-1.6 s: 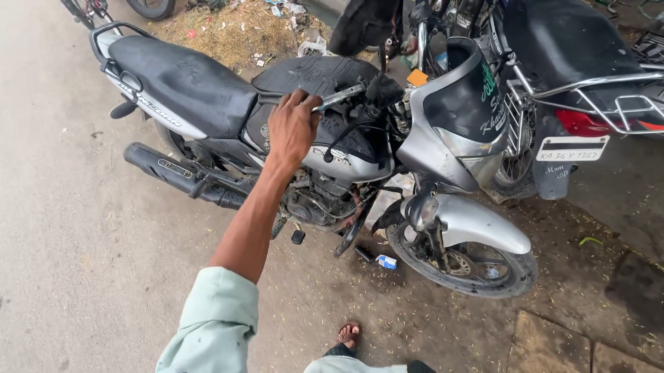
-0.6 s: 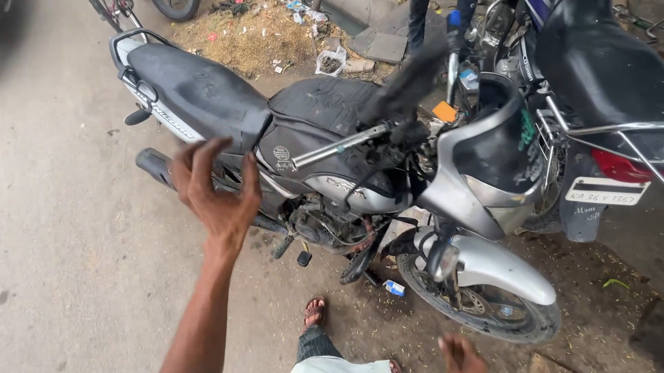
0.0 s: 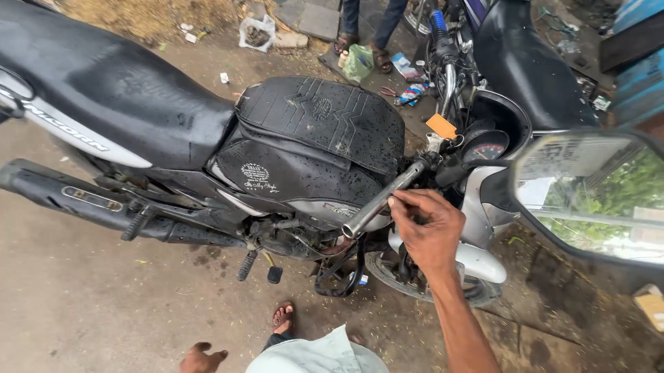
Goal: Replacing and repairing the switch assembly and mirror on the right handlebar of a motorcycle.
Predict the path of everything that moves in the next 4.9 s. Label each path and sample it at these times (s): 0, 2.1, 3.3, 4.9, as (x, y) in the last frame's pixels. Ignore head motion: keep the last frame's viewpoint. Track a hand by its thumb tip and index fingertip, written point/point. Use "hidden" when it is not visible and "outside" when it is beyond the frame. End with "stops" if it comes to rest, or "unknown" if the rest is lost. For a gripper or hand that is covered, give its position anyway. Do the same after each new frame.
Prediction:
right hand: (392, 202)/(394, 191) (419, 227)/(421, 226) (371, 229)/(375, 220) outside

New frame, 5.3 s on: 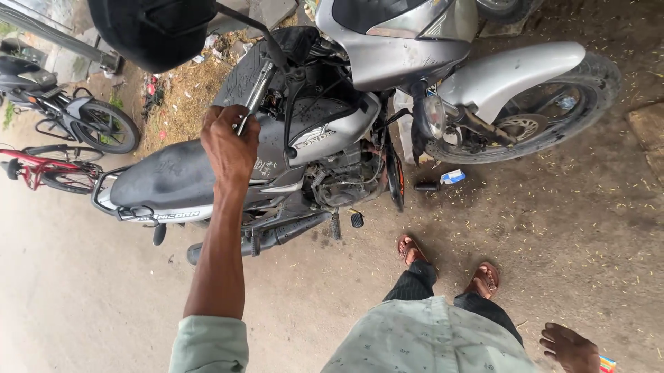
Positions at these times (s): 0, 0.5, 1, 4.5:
left hand: (250, 121)/(246, 111) (251, 127)/(246, 116) (250, 130)/(244, 115) (229, 155)/(238, 178)
right hand: (553, 329)/(549, 326) (558, 338)/(553, 337) (556, 340)/(550, 337) (502, 301)/(505, 297)

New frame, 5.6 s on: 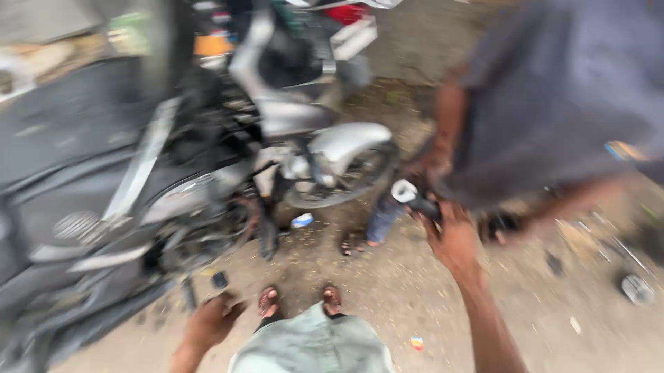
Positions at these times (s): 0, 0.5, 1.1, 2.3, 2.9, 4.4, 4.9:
black throttle grip with white collar: (419, 201) (143, 293) (144, 175) (117, 163) (137, 188) hidden (148, 177)
black switch housing: (501, 225) (501, 225) (501, 225) (501, 225) (501, 225) (402, 169) (346, 255)
left hand: (244, 307)/(235, 302) (204, 287)/(198, 276) (143, 165)/(149, 181) (165, 183)/(160, 189) (142, 181)/(146, 187) unknown
right hand: (420, 220)/(434, 196) (283, 343)/(273, 291) (319, 307)/(315, 272) (186, 179)/(183, 149) (177, 165)/(181, 146) (391, 175)/(401, 181) (367, 242)/(378, 227)

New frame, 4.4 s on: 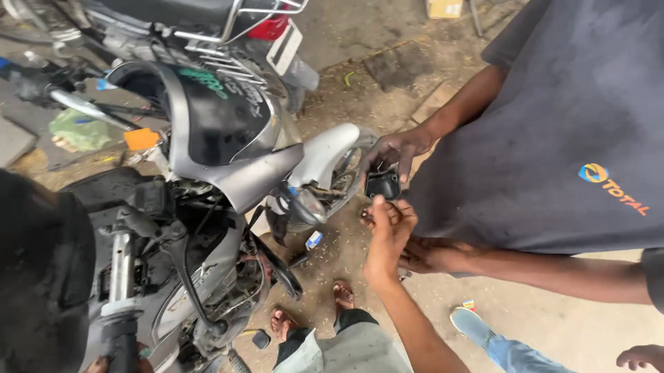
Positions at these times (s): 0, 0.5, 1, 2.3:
black switch housing: (383, 185) (362, 301) (277, 323) outside
right hand: (374, 202)/(387, 202) (379, 286)/(384, 264) (413, 247)/(402, 239) (312, 297)/(309, 290)

